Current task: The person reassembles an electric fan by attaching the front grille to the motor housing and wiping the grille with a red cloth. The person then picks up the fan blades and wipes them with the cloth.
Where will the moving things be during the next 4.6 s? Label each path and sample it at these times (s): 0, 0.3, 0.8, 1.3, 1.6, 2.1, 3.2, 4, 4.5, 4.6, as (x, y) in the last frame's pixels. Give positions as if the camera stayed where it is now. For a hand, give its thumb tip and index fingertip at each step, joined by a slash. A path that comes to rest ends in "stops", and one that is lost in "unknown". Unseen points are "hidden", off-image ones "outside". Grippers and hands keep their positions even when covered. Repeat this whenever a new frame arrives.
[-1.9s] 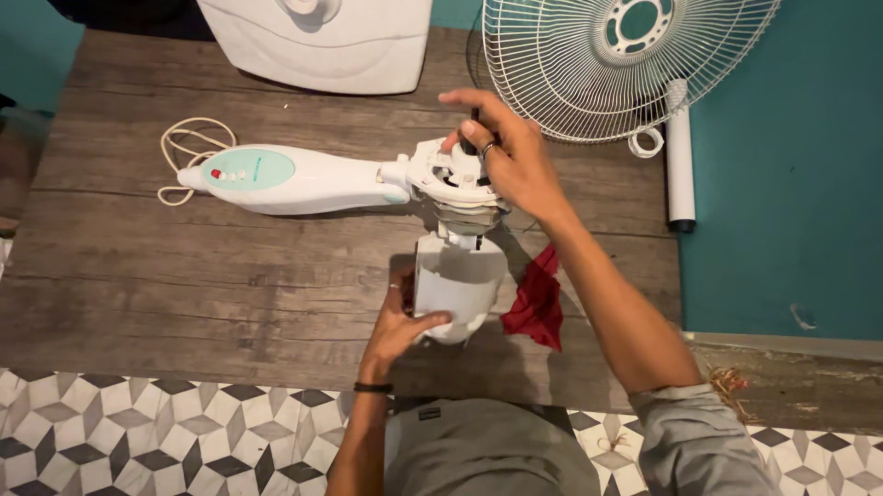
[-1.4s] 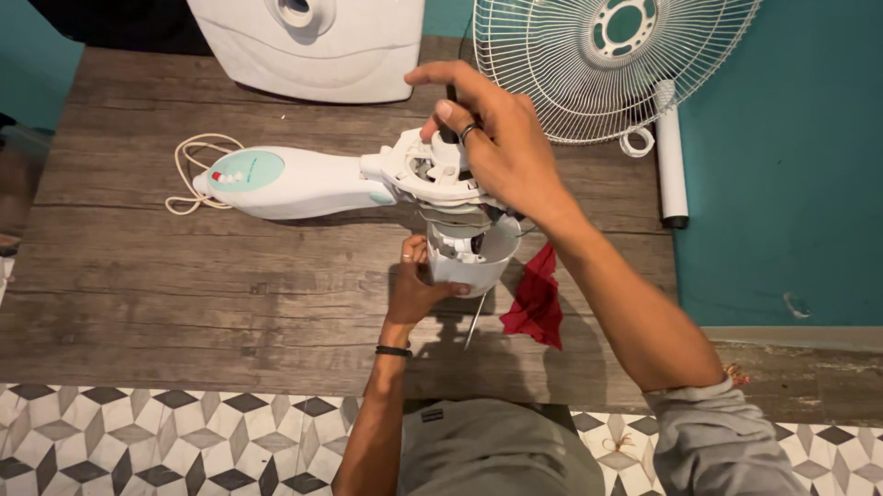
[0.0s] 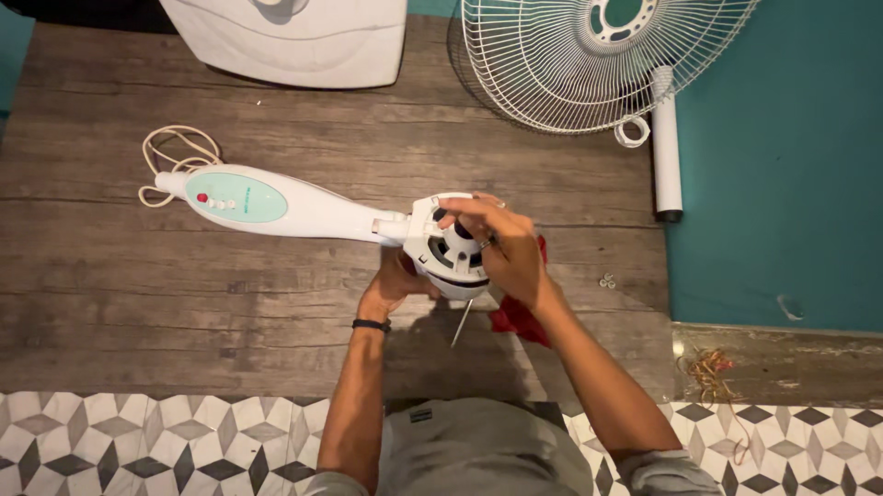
white plastic motor cover: (457, 282) (456, 285) (456, 292) (457, 293) hidden hidden (463, 288) (465, 302) stops
left hand: (441, 291)/(441, 247) (441, 294)/(434, 236) (442, 299)/(433, 238) (441, 296)/(432, 256) (440, 296)/(428, 251) (445, 296)/(436, 263) (443, 298)/(426, 248) (443, 316)/(424, 243) (404, 290)/(381, 259) (408, 301)/(386, 285)
right hand: (487, 240)/(444, 202) (490, 246)/(446, 212) (474, 249)/(442, 233) (471, 250)/(441, 232) (469, 249)/(445, 236) (474, 254)/(449, 240) (487, 239)/(447, 224) (470, 241)/(426, 219) (460, 235)/(434, 229) (460, 234)/(435, 230)

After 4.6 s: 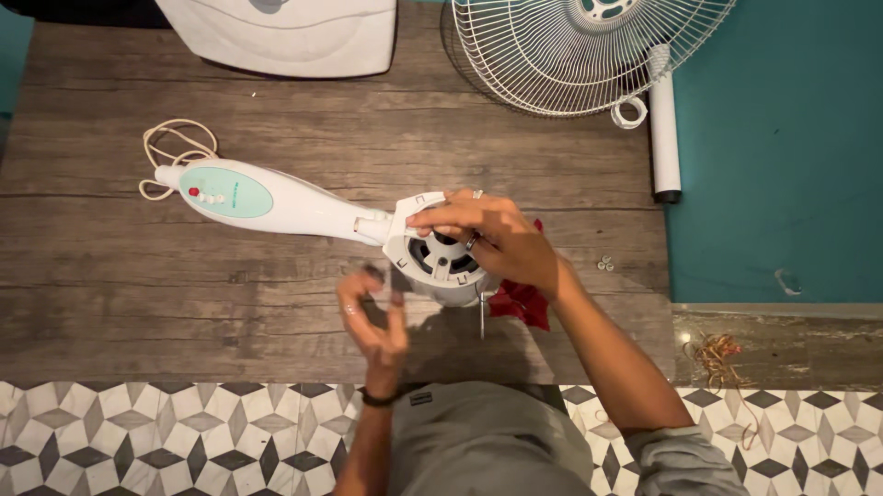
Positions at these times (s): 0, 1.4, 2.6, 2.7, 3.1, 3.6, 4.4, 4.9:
white plastic motor cover: (453, 292) (458, 298) (458, 299) (459, 299) (459, 300) (457, 300) (451, 306) (446, 312)
left hand: (404, 294)/(381, 279) (483, 309)/(470, 306) (485, 312)/(472, 301) (485, 312)/(471, 300) (481, 313)/(472, 304) (480, 303)/(469, 296) (478, 315)/(421, 295) (487, 305)/(394, 273)
right hand: (449, 224)/(424, 220) (457, 243)/(415, 231) (456, 243)/(417, 229) (457, 242)/(414, 229) (450, 242)/(416, 230) (458, 248)/(412, 232) (462, 252)/(423, 234) (461, 260)/(421, 248)

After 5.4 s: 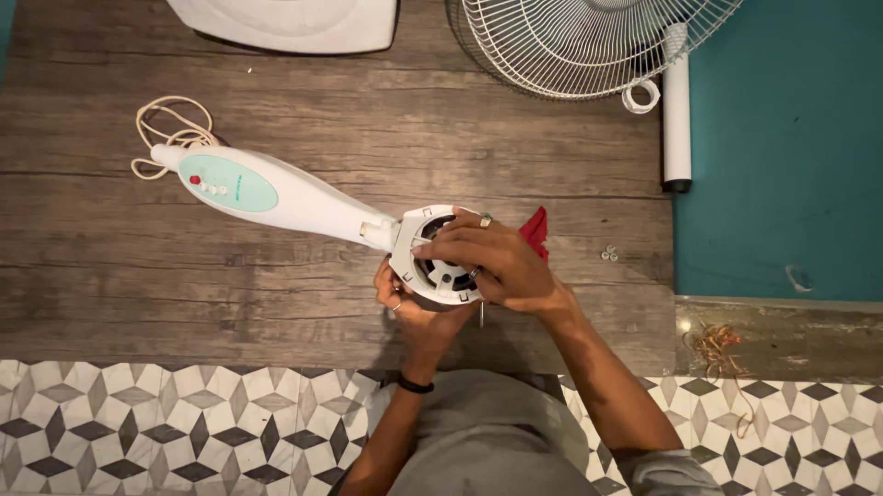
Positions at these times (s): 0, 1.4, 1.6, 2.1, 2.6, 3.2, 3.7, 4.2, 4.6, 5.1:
left hand: (481, 294)/(393, 266) (483, 292)/(390, 264) (482, 292)/(391, 265) (483, 297)/(393, 260) (482, 295)/(402, 255) (482, 296)/(403, 264) (477, 295)/(401, 268) (478, 299)/(395, 266) (465, 299)/(396, 260) (405, 282)/(382, 210)
right hand: (470, 265)/(423, 251) (477, 267)/(431, 247) (471, 268)/(430, 249) (480, 272)/(431, 245) (478, 276)/(430, 250) (475, 284)/(430, 251) (487, 283)/(439, 254) (465, 274)/(457, 218) (442, 301)/(460, 236) (435, 308)/(460, 243)

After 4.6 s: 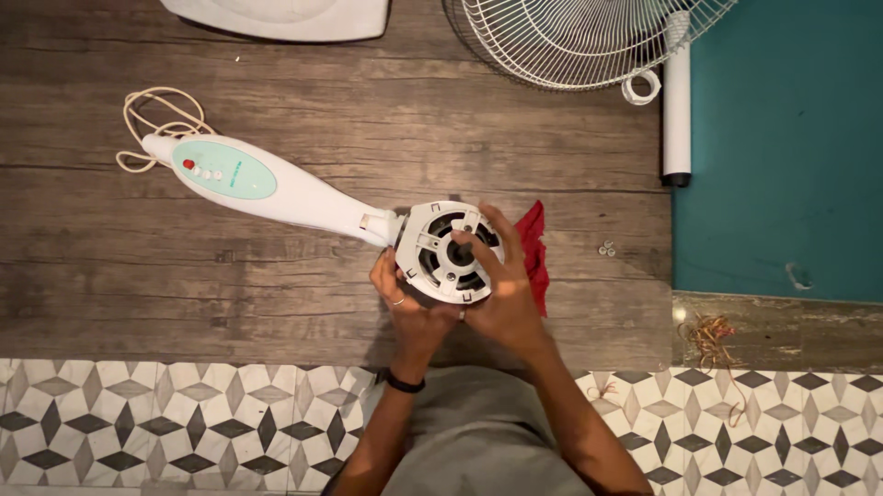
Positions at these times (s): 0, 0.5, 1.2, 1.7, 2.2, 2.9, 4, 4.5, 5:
white fan body with motor, mint control panel and cord: (326, 204) (324, 202) (363, 257) (385, 255) (384, 252) (387, 250) stops
left hand: (462, 292)/(391, 253) (400, 274)/(376, 203) (442, 287)/(424, 225) (495, 294)/(485, 196) (504, 295)/(490, 201) (514, 296)/(512, 201) (516, 308)/(521, 208) (510, 309)/(520, 212) (514, 297)/(512, 197)
right hand: (438, 294)/(456, 229) (431, 301)/(456, 235) (513, 299)/(507, 225) (503, 292)/(540, 199) (493, 287)/(537, 202) (501, 283)/(528, 210) (564, 230)/(521, 210) (537, 229)/(534, 208) (537, 213)/(522, 202)

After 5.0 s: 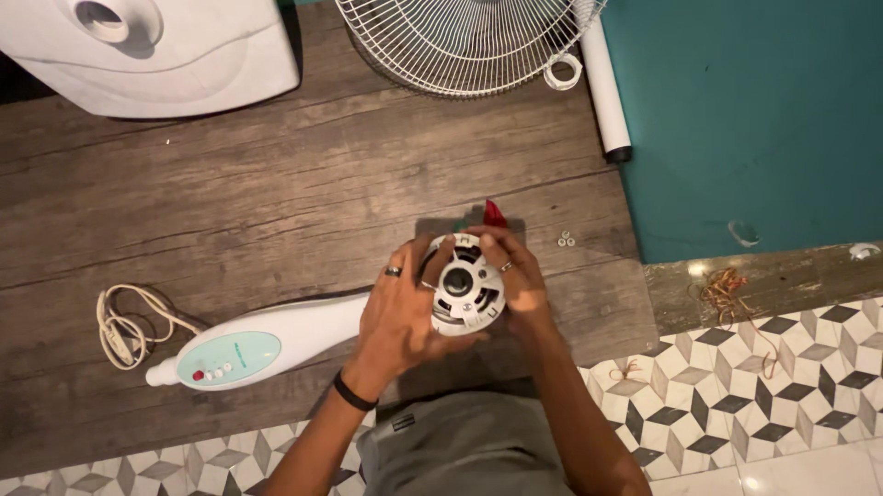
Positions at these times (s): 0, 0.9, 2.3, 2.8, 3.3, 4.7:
left hand: (480, 339)/(449, 241) (478, 322)/(445, 228) (469, 272)/(443, 235) (470, 275)/(440, 231) (470, 308)/(433, 231) (472, 312)/(440, 221)
right hand: (486, 242)/(470, 233) (492, 274)/(476, 229) (433, 311)/(492, 229) (434, 314)/(492, 237) (440, 328)/(498, 247) (488, 284)/(481, 224)

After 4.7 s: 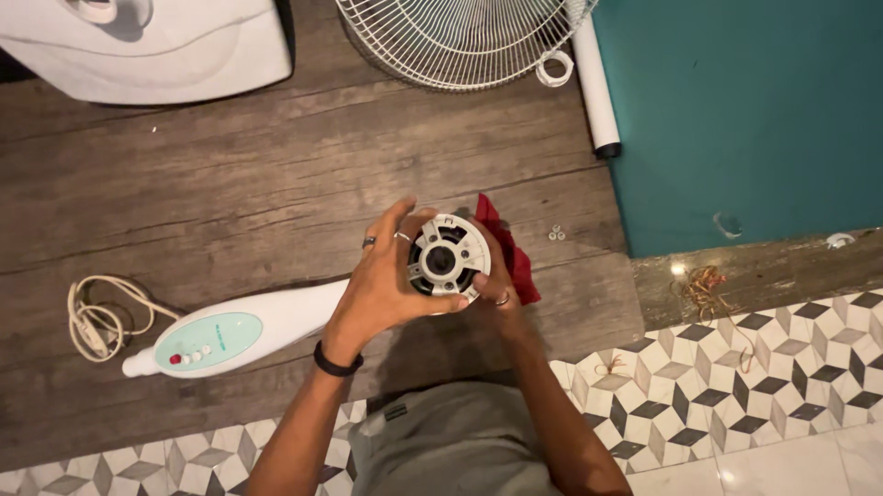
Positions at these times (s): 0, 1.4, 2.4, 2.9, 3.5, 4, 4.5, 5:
white fan body with motor, mint control panel and cord: (320, 306) (311, 309) (316, 310) (314, 311) (310, 314) (311, 318) stops
left hand: (462, 305)/(432, 214) (430, 318)/(394, 220) (421, 305)/(390, 230) (413, 297)/(393, 228) (414, 308)/(394, 229) (412, 308)/(401, 239) (411, 311)/(399, 239) (407, 289)/(394, 240)
right hand: (479, 278)/(472, 219) (475, 268)/(478, 219) (424, 316)/(489, 230) (428, 316)/(492, 231) (427, 309)/(488, 235) (431, 311)/(492, 247) (429, 311)/(490, 245) (476, 275)/(488, 234)

